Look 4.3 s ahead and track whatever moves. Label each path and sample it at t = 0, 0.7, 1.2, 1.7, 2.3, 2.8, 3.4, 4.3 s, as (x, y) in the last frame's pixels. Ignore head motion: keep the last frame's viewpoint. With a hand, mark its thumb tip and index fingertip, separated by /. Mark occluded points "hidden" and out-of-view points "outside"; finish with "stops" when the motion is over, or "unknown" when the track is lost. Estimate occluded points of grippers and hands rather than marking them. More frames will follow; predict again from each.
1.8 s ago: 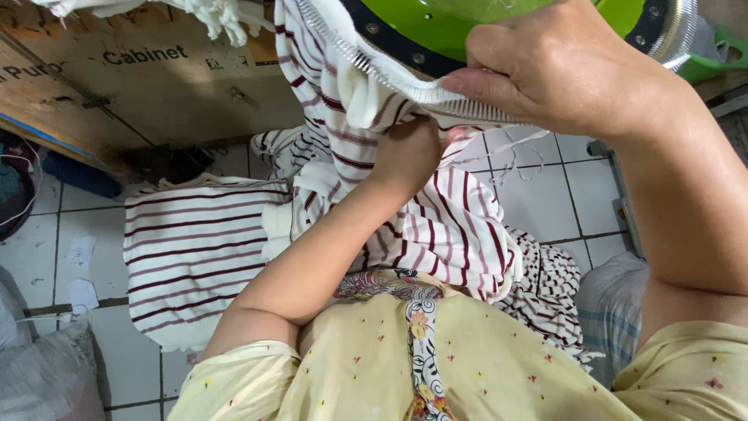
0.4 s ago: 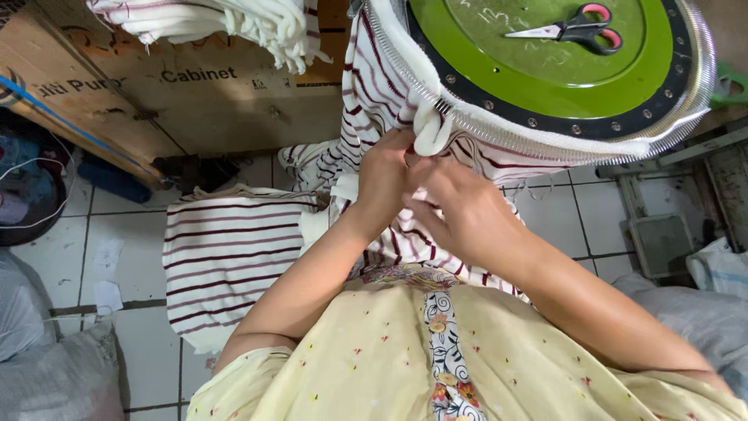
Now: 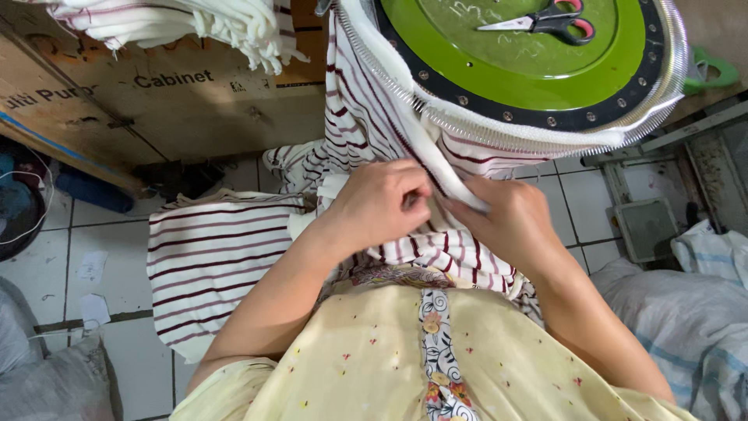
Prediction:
striped knit garment with white ribbed edge: (409, 152) (482, 234) (383, 202) (334, 175) (388, 182) (500, 197) (528, 176) (624, 190)
left hand: (429, 203)/(430, 194) (482, 208)/(475, 187) (418, 175)/(413, 163) (414, 138)/(409, 130) (405, 128)/(391, 122) (460, 163)/(453, 140) (587, 167)/(605, 149) (599, 139)/(652, 97)
right hand: (447, 207)/(457, 189) (548, 221)/(571, 220) (433, 181)/(446, 176) (419, 130)/(438, 141) (475, 176)/(501, 182) (560, 211)/(572, 203) (561, 180)/(571, 175) (578, 159)/(603, 150)

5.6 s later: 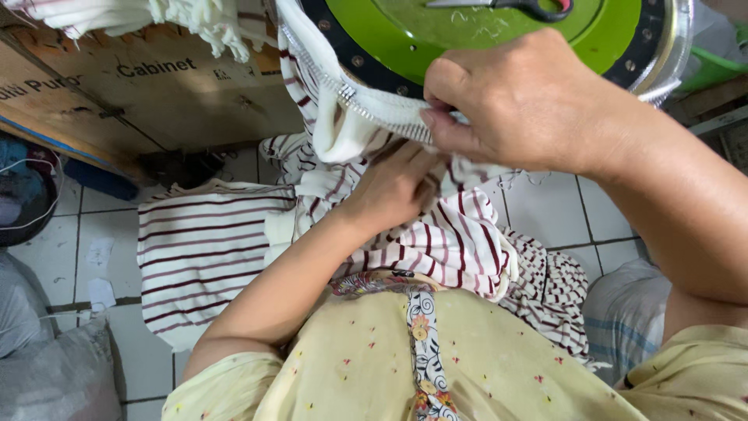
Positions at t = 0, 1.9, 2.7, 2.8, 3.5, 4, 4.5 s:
striped knit garment with white ribbed edge: (356, 152) (378, 166) (374, 151) (375, 153) (386, 154) (381, 156) (385, 149)
black linking machine ring with metal needles: (485, 23) (505, 6) (486, 0) (487, 2) outside outside outside
left hand: (421, 175)/(433, 155) outside (302, 54)/(294, 16) (313, 62)/(303, 23) (341, 71)/(326, 39) (334, 68)/(328, 44) (336, 65)/(334, 38)
right hand: (423, 130)/(451, 100) (387, 105)/(439, 86) (424, 111)/(471, 82) (427, 115)/(473, 86) (424, 103)/(480, 83) (427, 111)/(488, 94) (430, 109)/(491, 92)

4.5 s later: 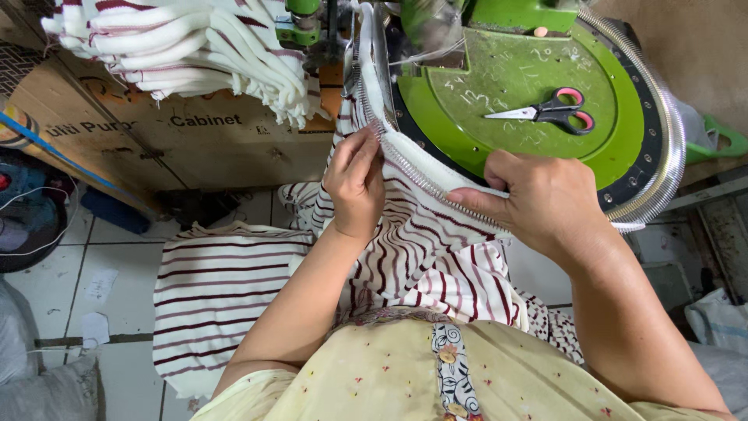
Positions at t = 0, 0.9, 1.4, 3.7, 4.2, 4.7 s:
black linking machine ring with metal needles: (524, 115) (524, 138) (511, 139) (480, 144) (470, 134) (519, 149)
narrow white fabric strip: (628, 226) (611, 250) (649, 268) (593, 231) (581, 231) hidden
white knit panel with maroon stripes: (467, 287) (467, 287) (467, 287) (467, 287) (467, 287) (445, 290)
left hand: (371, 152)/(374, 135) (565, 233)/(568, 214) (589, 249)/(594, 220) (680, 183)/(654, 180) (666, 173)/(644, 173) (714, 249)/(726, 240)
right hand: (454, 199)/(503, 188) (662, 221)/(658, 238) (595, 237)/(620, 237) unknown

